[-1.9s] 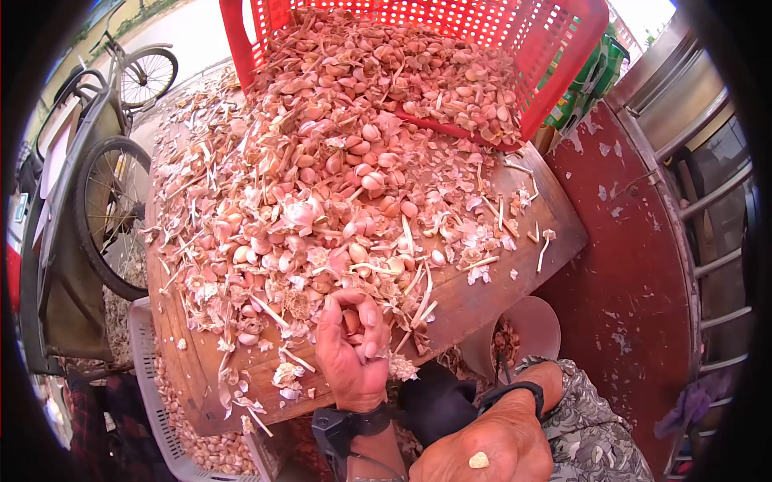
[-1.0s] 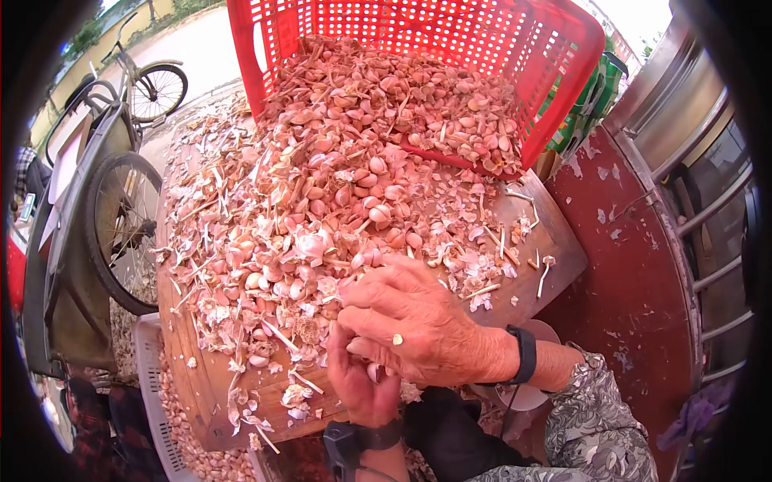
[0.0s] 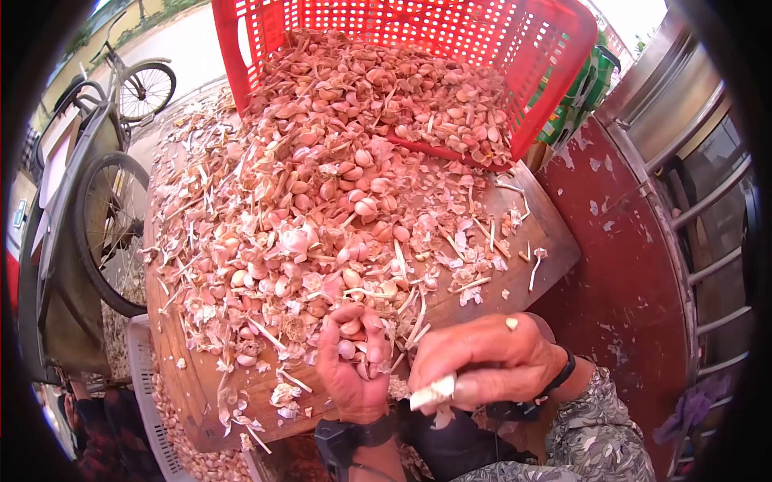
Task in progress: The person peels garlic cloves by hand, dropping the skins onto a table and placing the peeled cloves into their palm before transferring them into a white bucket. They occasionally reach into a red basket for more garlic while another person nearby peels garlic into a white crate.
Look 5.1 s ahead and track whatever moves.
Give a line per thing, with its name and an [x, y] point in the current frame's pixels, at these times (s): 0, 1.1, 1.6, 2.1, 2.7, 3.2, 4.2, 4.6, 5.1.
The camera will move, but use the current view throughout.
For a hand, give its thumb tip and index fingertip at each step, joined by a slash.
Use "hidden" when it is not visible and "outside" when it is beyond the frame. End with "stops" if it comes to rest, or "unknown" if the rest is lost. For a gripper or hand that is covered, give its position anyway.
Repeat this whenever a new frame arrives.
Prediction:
plump garlic clove: hidden hidden hidden hidden hidden [400, 410] [365, 412] [353, 413] hidden
right hand: [459, 383]/[429, 384] outside [390, 189]/[387, 171] [404, 195]/[403, 188] [380, 189]/[390, 186] [408, 392]/[384, 396] outside [378, 413]/[349, 376] [382, 187]/[378, 176]

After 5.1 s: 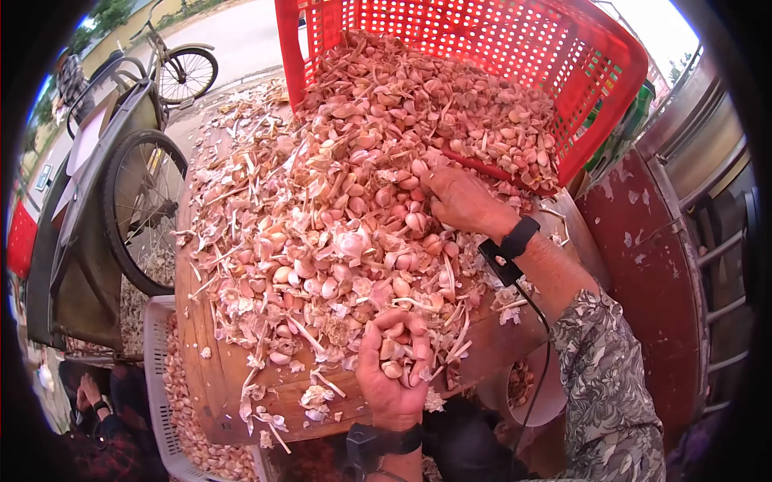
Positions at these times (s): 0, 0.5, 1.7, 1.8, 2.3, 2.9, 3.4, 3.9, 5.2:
left hand: [365, 325]/[397, 314] [365, 326]/[398, 316] [371, 322]/[398, 296] [370, 324]/[396, 298] stops
right hand: [435, 199]/[432, 188] [464, 197]/[455, 195] [442, 221]/[434, 202] [445, 202]/[438, 180] [445, 207]/[440, 197] [420, 208]/[420, 199] [422, 205]/[425, 206] [449, 224]/[423, 227] outside

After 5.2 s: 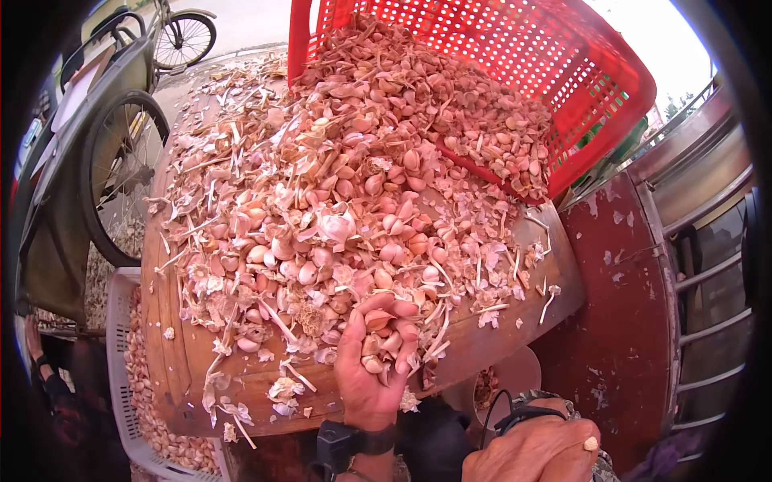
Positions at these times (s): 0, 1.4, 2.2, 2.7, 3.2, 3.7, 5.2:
handful of garlic cloves: [380, 343] [378, 344] [378, 344] [388, 377] outside outside outside
pinkish garlic clove: hidden hidden hidden [479, 332] hidden hidden outside
left hand: [351, 312]/[383, 295] [344, 314]/[378, 302] [342, 314]/[379, 304] [356, 349]/[386, 325] outside outside outside
right hand: outside [451, 161]/[439, 165] [403, 194]/[412, 184] [494, 315]/[465, 324] unknown

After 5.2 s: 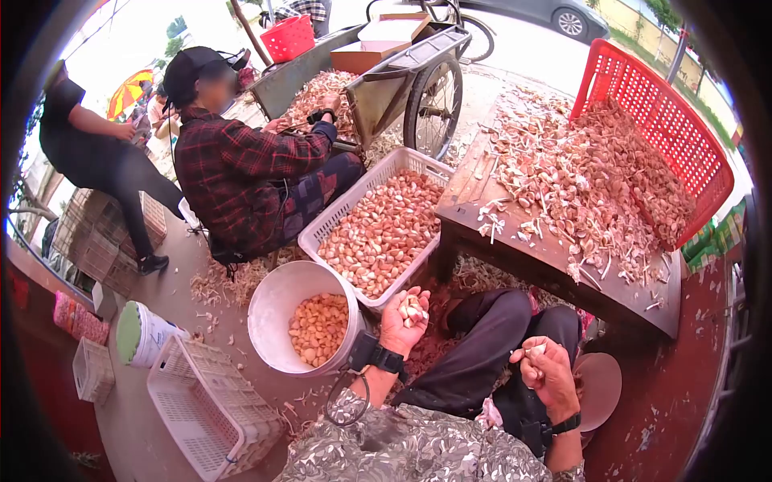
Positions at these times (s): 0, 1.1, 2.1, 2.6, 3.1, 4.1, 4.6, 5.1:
pinkish garlic clove: [536, 351] [539, 328] [496, 352] [478, 361] [469, 370] [479, 357] [491, 408] [515, 454]
left hand: [403, 288]/[414, 287] [401, 309]/[417, 307] [413, 335]/[438, 333] [445, 348]/[462, 349] [483, 377]/[478, 354] [473, 371]/[477, 344] [481, 420]/[486, 380] [501, 462]/[517, 435]
right hand: [537, 349]/[531, 349] [559, 315]/[531, 326] outside [519, 325]/[479, 339] [512, 330]/[467, 329] [484, 364]/[479, 351] [496, 415]/[507, 402] [506, 459]/[536, 454]

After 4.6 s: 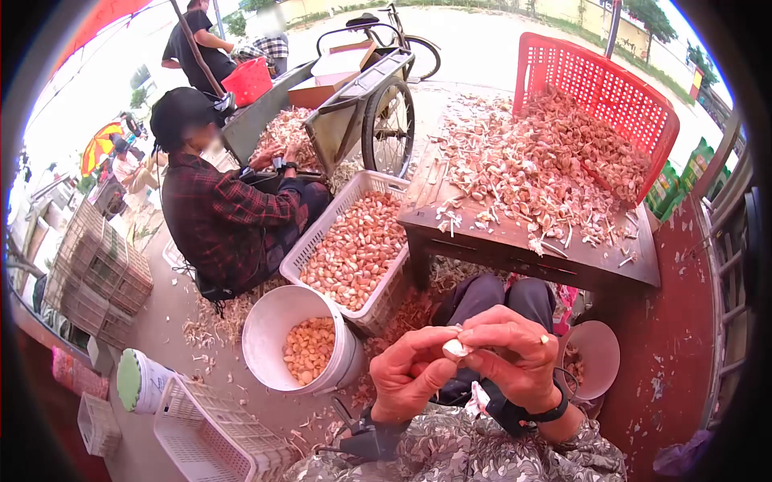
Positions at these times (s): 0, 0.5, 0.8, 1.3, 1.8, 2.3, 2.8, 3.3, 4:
pinkish garlic clove: [456, 349] [482, 378] [483, 378] [482, 341] [495, 341] [515, 326] [510, 326] [510, 322] [519, 317]
left hand: [451, 364]/[447, 328] [475, 394]/[477, 358] [474, 385]/[477, 358] [474, 354]/[476, 320] [465, 344]/[469, 326] outside/[483, 478] outside outside outside
right hand: [463, 356]/[465, 337] [476, 386]/[496, 367] [477, 383]/[498, 371] [487, 351]/[499, 335] [501, 346]/[493, 330] [525, 330]/[514, 318] [518, 328]/[510, 321] [519, 324]/[511, 315] [531, 317]/[520, 308]

